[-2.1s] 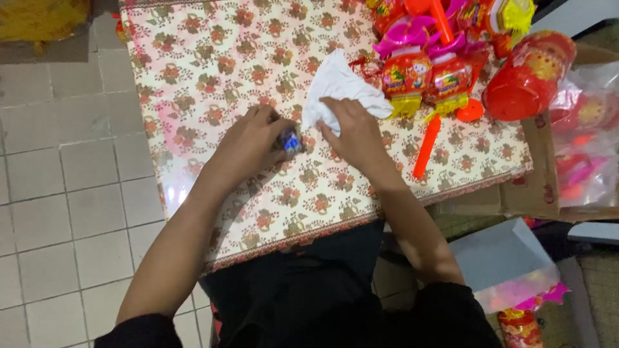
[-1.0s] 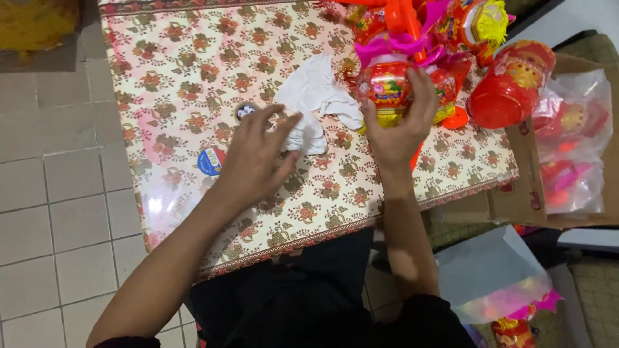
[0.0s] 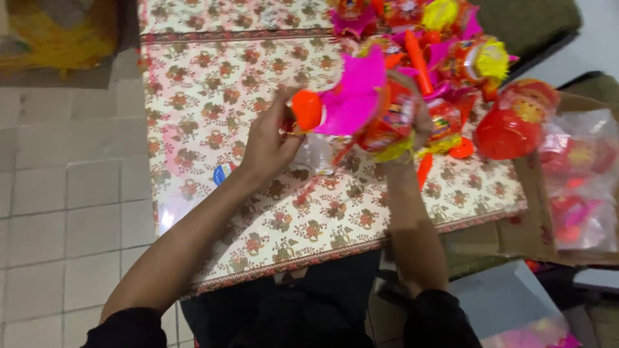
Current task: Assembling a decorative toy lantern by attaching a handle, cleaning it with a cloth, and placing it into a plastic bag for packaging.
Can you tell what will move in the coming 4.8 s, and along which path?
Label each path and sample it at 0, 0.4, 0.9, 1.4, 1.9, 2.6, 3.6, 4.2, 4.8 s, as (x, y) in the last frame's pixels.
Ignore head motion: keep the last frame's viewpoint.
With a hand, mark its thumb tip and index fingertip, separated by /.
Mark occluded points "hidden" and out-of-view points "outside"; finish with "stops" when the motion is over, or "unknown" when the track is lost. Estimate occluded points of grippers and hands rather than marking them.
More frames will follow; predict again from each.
red toy lantern with pink roof: (385, 110) (400, 102) (375, 114) (366, 124) (390, 139) stops
orange lantern handle: (288, 120) (274, 110) (268, 116) (285, 126) (304, 140) (311, 144) (303, 137) stops
left hand: (304, 130)/(300, 89) (292, 115)/(283, 91) (278, 125)/(276, 109) (279, 136)/(285, 120) (300, 146)/(300, 131) (301, 156)/(302, 142) (296, 144)/(297, 127) (297, 145)/(293, 131) (301, 145)/(298, 128)
right hand: (416, 117)/(390, 77) (446, 103)/(432, 85) (388, 109)/(372, 82) (387, 117)/(366, 90) (314, 147)/(313, 126) (304, 157)/(315, 140) (312, 146)/(317, 127) stops

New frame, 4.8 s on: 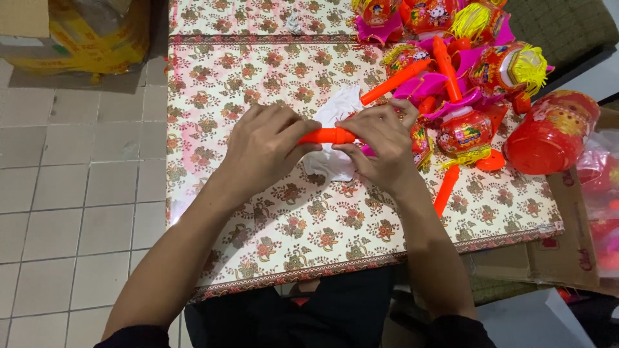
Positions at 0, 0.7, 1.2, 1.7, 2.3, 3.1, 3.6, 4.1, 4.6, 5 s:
orange lantern handle: (323, 136) (325, 139) (320, 142) (300, 118) (300, 125) (295, 119) (308, 134) (309, 133) (314, 139) (308, 139)
blue and white battery: hidden hidden hidden hidden hidden (319, 130) (342, 121) (351, 124) (354, 128) (333, 138)
left hand: (320, 145)/(317, 128) (316, 138)/(309, 136) (320, 146)/(313, 137) (304, 122)/(304, 112) (296, 133)/(313, 118) (299, 124)/(309, 106) (311, 144)/(315, 126) (318, 148)/(315, 127) (316, 149)/(321, 133) (316, 149)/(319, 131)
right hand: (333, 145)/(337, 124) (328, 144)/(331, 129) (323, 153)/(327, 135) (330, 142)/(333, 133) (334, 145)/(332, 136) (329, 127)/(322, 120) (360, 111)/(358, 104) (349, 129)/(353, 109) (363, 125)/(358, 106) (335, 148)/(346, 149)

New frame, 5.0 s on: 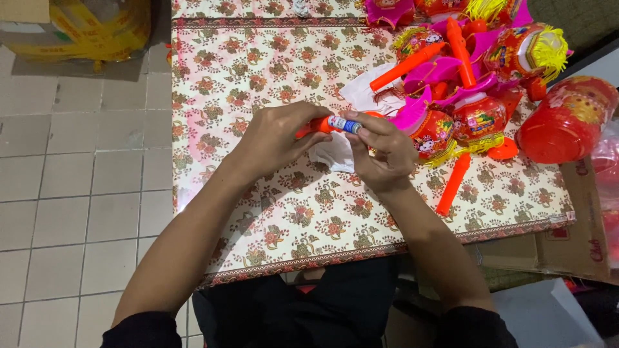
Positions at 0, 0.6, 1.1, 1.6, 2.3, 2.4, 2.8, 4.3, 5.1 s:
orange lantern handle: (317, 126) (313, 104) (316, 117) (312, 110) (318, 121) (318, 122) (314, 114) (315, 123) (313, 128)
blue and white battery: hidden hidden hidden (343, 103) (331, 122) (329, 121) (322, 114) hidden hidden
left hand: (325, 136)/(329, 117) (310, 111)/(322, 96) (310, 117)/(325, 108) (312, 119)/(321, 106) (319, 126)/(327, 115) (321, 127)/(327, 115) (316, 121)/(325, 108) (315, 131)/(316, 117) (313, 133)/(309, 133)
right hand: (345, 134)/(357, 135) (333, 121)/(331, 116) (311, 129)/(313, 124) (349, 110)/(362, 103) (331, 127)/(338, 123) (329, 124)/(333, 121) (368, 108)/(350, 103) (327, 128)/(329, 113) (324, 134)/(326, 121)

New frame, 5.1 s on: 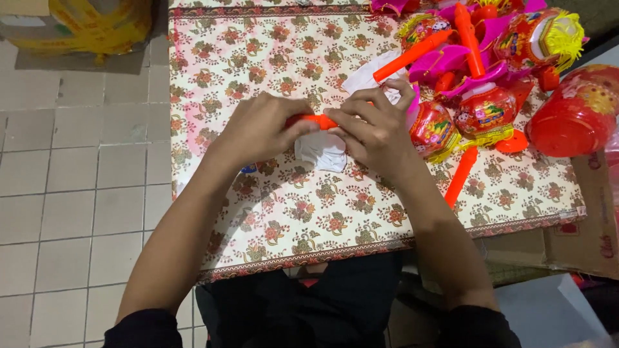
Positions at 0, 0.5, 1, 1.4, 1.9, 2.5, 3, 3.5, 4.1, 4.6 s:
red toy lantern with pink roof: (431, 126) (431, 126) (431, 126) (431, 126) (431, 126) (431, 126) (431, 126) (431, 126) (431, 126) (412, 126)
orange lantern handle: (313, 122) (318, 117) (314, 111) (316, 111) (315, 109) (317, 99) (319, 95) (318, 97) (327, 107) (314, 83)
left hand: (314, 127)/(310, 127) (325, 131)/(309, 115) (313, 123)/(306, 107) (320, 125)/(303, 109) (319, 118)/(309, 105) (297, 87)/(296, 96) (293, 82)/(309, 74) (311, 98)/(301, 91) (320, 111)/(321, 94) (289, 92)/(303, 85)
right hand: (324, 128)/(327, 114) (327, 120)/(332, 109) (335, 113)/(340, 100) (335, 115)/(338, 99) (339, 112)/(342, 104) (343, 104)/(349, 93) (353, 99)/(359, 87) (352, 100)/(355, 91) (346, 110)/(349, 99) (414, 84)/(423, 52)

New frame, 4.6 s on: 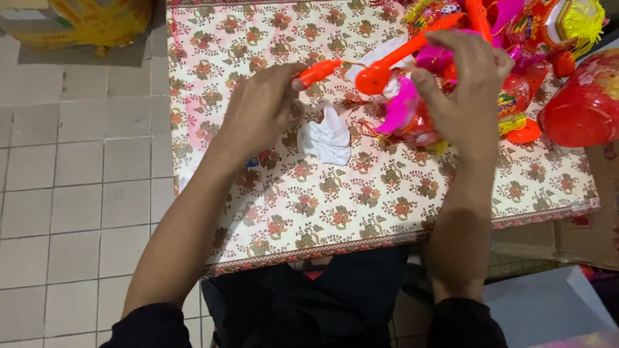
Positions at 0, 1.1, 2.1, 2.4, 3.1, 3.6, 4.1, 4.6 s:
red toy lantern with pink roof: (418, 118) (364, 92) (370, 92) (370, 92) (371, 93) (370, 93) (370, 93) (400, 72)
orange lantern handle: (315, 73) (305, 48) (312, 62) (311, 72) (315, 66) (316, 63) (321, 68) (298, 77)
left hand: (289, 84)/(305, 76) (296, 72)/(311, 57) (304, 80)/(322, 71) (297, 95)/(320, 75) (305, 82)/(325, 75) (303, 84)/(321, 64) (311, 83)/(326, 77) (304, 85)/(295, 70)
right hand: (421, 73)/(431, 39) (392, 85)/(381, 57) (398, 89)/(389, 57) (400, 89)/(389, 57) (396, 93)/(395, 57) (400, 91)/(391, 58) (397, 91)/(389, 59) (376, 91)/(412, 43)

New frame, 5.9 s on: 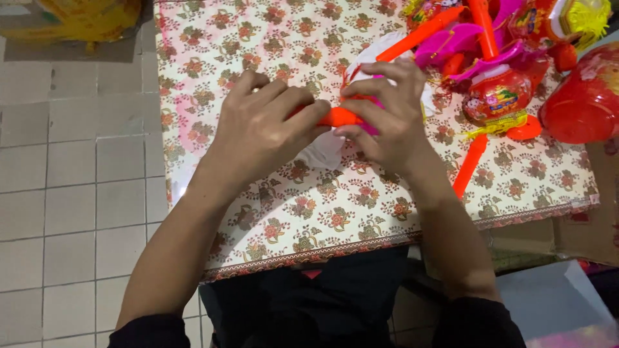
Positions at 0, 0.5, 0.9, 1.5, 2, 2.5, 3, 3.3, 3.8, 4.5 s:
orange lantern handle: (333, 117) (334, 122) (320, 118) (318, 121) (331, 118) (332, 118) (319, 122) (316, 119) (322, 118) (308, 114)
left hand: (337, 116)/(323, 110) (333, 134)/(311, 119) (320, 131)/(312, 104) (327, 153)/(314, 114) (325, 125)/(323, 106) (331, 126)/(327, 106) (325, 137)/(324, 110) (322, 129)/(320, 113) (325, 126)/(314, 112) (327, 127)/(319, 104)
right hand: (333, 131)/(344, 105) (332, 129)/(340, 113) (327, 127)/(341, 107) (328, 130)/(339, 108) (332, 127)/(343, 105) (331, 132)/(341, 108) (327, 129)/(333, 106) (325, 130)/(330, 102) (334, 117)/(340, 101) (346, 122)/(348, 100)

